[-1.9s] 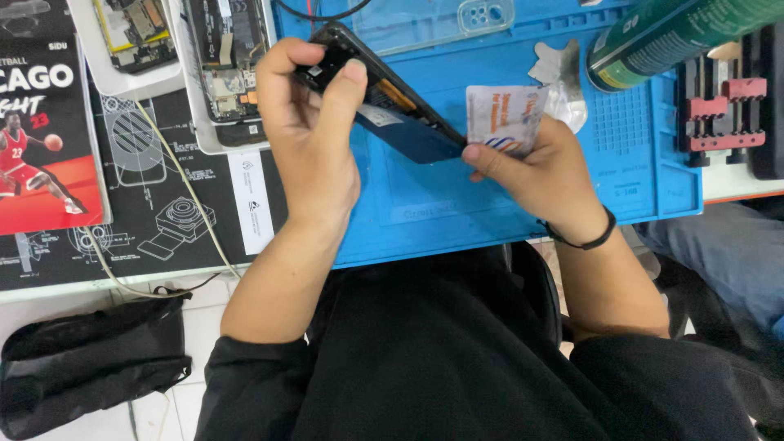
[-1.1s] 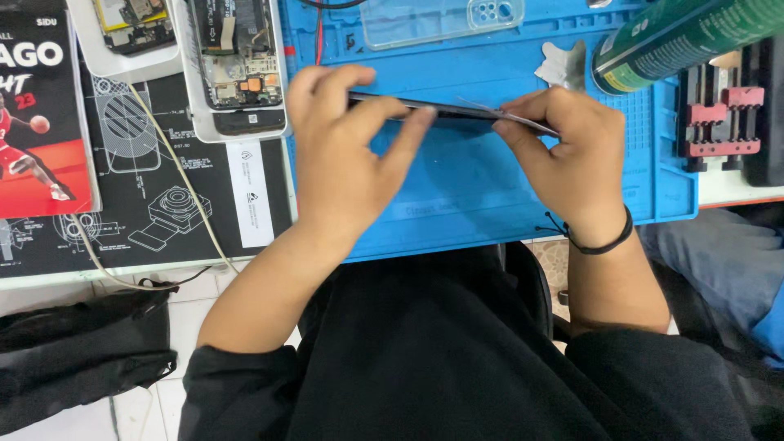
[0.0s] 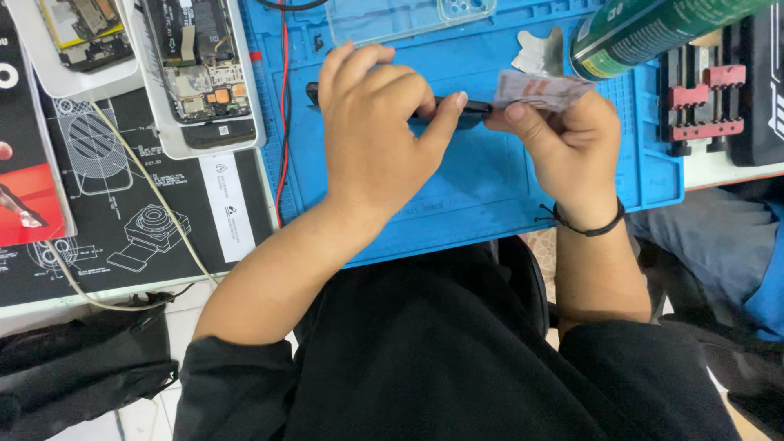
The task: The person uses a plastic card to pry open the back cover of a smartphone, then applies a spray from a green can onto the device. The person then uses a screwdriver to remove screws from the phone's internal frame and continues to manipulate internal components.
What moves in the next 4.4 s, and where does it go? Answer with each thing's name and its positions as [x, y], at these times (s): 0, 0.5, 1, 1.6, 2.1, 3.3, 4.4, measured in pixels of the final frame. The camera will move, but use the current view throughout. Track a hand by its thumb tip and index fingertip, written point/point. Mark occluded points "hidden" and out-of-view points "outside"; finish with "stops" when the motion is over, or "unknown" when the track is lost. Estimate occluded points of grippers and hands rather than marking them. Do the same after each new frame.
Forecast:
dark blue smartphone: [404, 107] [402, 104] [404, 103] [400, 104] [400, 104] [397, 101] [388, 95]
white plastic card with orange and blue logo: [540, 92] [529, 102] [534, 98] [534, 112] [543, 113] [537, 81] [540, 64]
left hand: [459, 97]/[421, 120] [459, 96]/[423, 121] [458, 96]/[425, 119] [478, 99]/[444, 123] [480, 100]/[444, 121] [473, 98]/[446, 103] [445, 101]/[437, 93]
right hand: [514, 108]/[517, 96] [502, 109]/[509, 102] [495, 110]/[505, 117] [496, 115]/[504, 116] [495, 117]/[504, 119] [510, 110]/[504, 108] unknown

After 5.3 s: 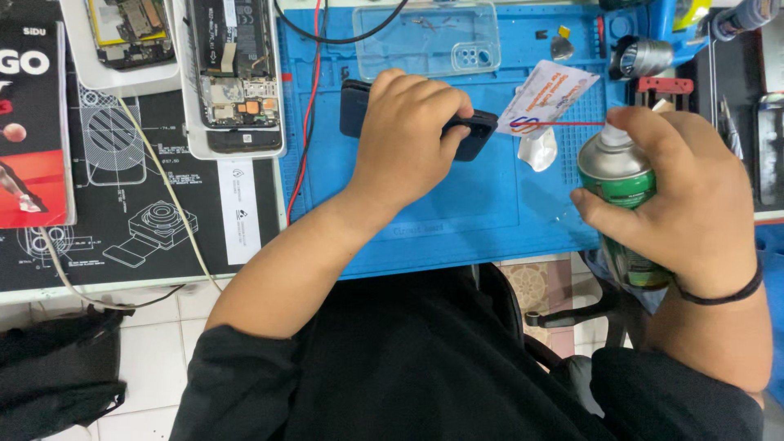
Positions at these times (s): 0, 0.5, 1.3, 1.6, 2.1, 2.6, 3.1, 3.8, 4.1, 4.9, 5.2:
white plastic card with orange and blue logo: [546, 98] [551, 110] [513, 167] [513, 167] [523, 162] [556, 119] [539, 137] [530, 148] stops
green spray can: [627, 206] [627, 200] [674, 73] [676, 86] stops
left hand: [466, 130]/[460, 119] [467, 129]/[461, 118] [473, 127]/[466, 117] [471, 128]/[465, 125] [475, 130]/[478, 120] [474, 132]/[475, 134] [475, 129]/[475, 135] [463, 130]/[476, 135] [462, 133]/[475, 135] [447, 132]/[476, 134] [447, 137]/[475, 135]
right hand: [579, 190]/[618, 111] [586, 188]/[630, 112] [696, 65]/[709, 48] [561, 164]/[592, 136] [518, 176]/[531, 153] [524, 138]/[537, 112] [507, 144]/[518, 140] [502, 150]/[508, 141] [498, 150]/[506, 142] stops

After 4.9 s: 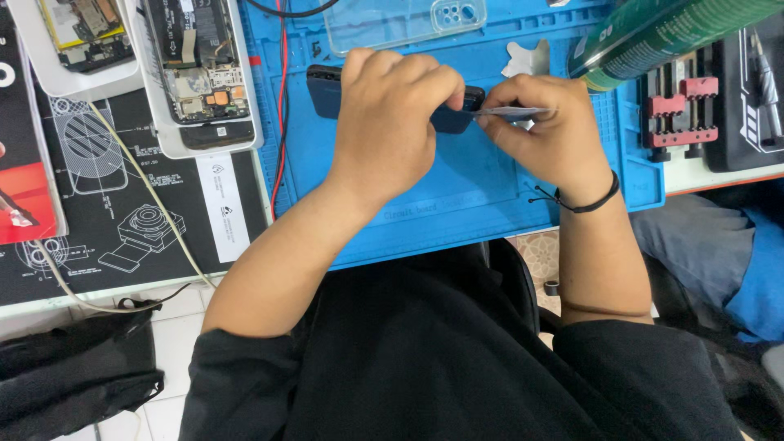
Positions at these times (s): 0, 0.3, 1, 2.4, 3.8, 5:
dark blue smartphone: [394, 99] [396, 100] [399, 99] [399, 102] [396, 106] [379, 98]
white plastic card with orange and blue logo: [512, 113] [513, 112] [514, 134] [523, 118] [513, 145] [494, 62]
left hand: [420, 104]/[451, 103] [421, 109]/[450, 104] [425, 108]/[434, 108] [432, 110]/[435, 107] [422, 126]/[431, 124] [450, 75]/[437, 64]
right hand: [483, 121]/[490, 110] [483, 122]/[492, 111] [486, 139]/[488, 118] [486, 126]/[494, 114] [484, 149]/[490, 131] [711, 51]/[768, 32]

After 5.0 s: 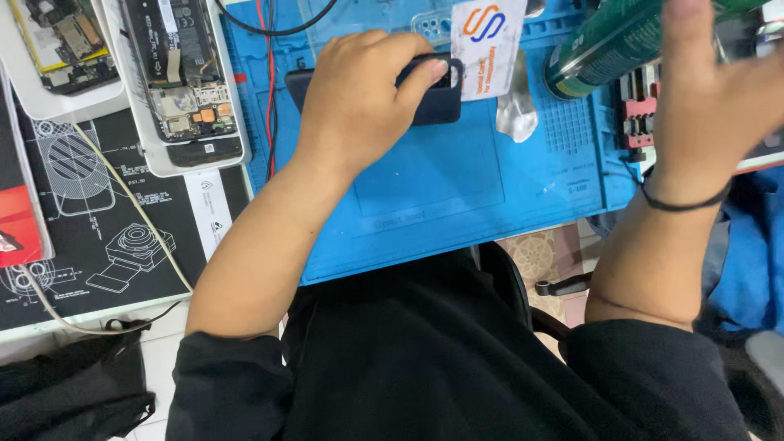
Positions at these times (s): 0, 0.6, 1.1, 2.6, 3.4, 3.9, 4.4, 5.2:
dark blue smartphone: [375, 93] [356, 99] [354, 99] [357, 105] [366, 108] [366, 108] [365, 105] [372, 115]
white plastic card with orange and blue logo: [486, 49] [460, 43] [450, 34] [466, 67] [475, 98] [473, 108] [474, 108] [471, 116]
green spray can: [631, 34] [662, 124] [594, 139] [636, 28] [628, 2] stops
left hand: [443, 68]/[430, 58] [419, 59]/[415, 46] [410, 56]/[406, 39] [422, 81]/[421, 71] [416, 114]/[430, 94] [430, 102]/[428, 99] [417, 105]/[433, 106] [412, 105]/[375, 122]
right hand: [683, 36]/[731, 16] [624, 112]/[673, 24] [539, 137]/[543, 33] [649, 22]/outside [452, 125]/[451, 110] [449, 130]/[453, 111] [450, 130]/[457, 120] [449, 135]/[454, 125]

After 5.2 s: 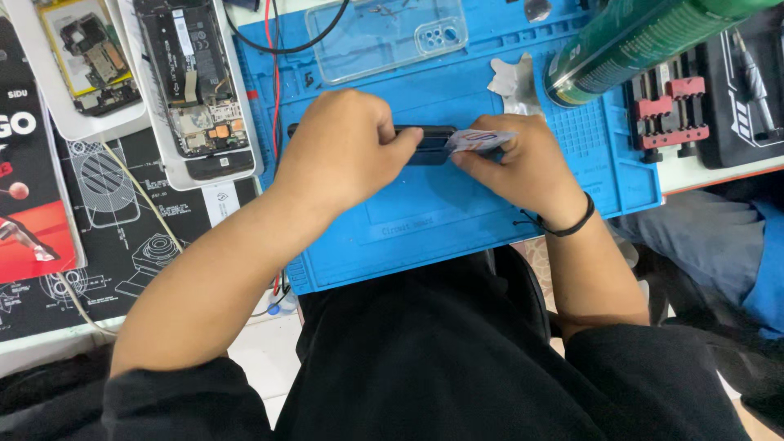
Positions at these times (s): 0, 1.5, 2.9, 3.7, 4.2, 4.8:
dark blue smartphone: [377, 145] [376, 140] [374, 151] [380, 140] [421, 101] [377, 118]
white plastic card with orange and blue logo: [479, 141] [472, 144] [464, 176] [471, 148] [557, 49] [456, 43]
left hand: [417, 134]/[381, 150] [428, 132]/[385, 152] [426, 146]/[391, 161] [424, 165]/[397, 152] [413, 116]/[399, 115] [386, 104]/[348, 79]
right hand: [456, 159]/[462, 149] [456, 163]/[462, 150] [469, 173]/[462, 162] [454, 162]/[459, 148] [518, 93]/[521, 89] [444, 74]/[449, 59]

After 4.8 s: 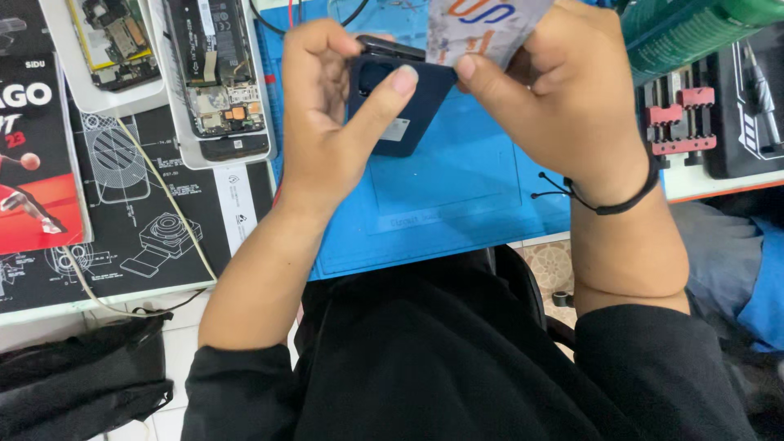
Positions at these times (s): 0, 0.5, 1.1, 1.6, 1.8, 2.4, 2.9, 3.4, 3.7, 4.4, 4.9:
dark blue smartphone: [398, 98] [395, 100] [396, 100] [395, 93] [396, 96] [393, 97] [399, 93] [399, 97] [401, 97] [385, 101] [373, 105]
white plastic card with orange and blue logo: [480, 27] [479, 36] [519, 48] [518, 73] [531, 79] [521, 107] [491, 125] [471, 123] [474, 116] [464, 106] [450, 82]
green spray can: [692, 29] [692, 29] [692, 29] [692, 29] [692, 29] [692, 29] [692, 29] [692, 29] [692, 29] [692, 29] [736, 44]
left hand: [408, 83]/[371, 57] [410, 53]/[387, 70] [426, 43]/[383, 67] [415, 68]/[393, 85] [422, 77]/[398, 92] [413, 108]/[405, 102] [417, 116]/[407, 98] [420, 107]/[405, 103] [437, 89]/[402, 108] [450, 79]/[377, 104] [444, 27]/[361, 70]
right hand: [466, 57]/[472, 42] [455, 63]/[458, 47] [477, 79]/[473, 68] [480, 94]/[465, 87] [491, 99]/[475, 79] [477, 116]/[482, 98] [448, 119]/[461, 107] [447, 130]/[451, 113] [447, 126]/[454, 116] [633, 95]/[717, 57] [698, 27]/outside

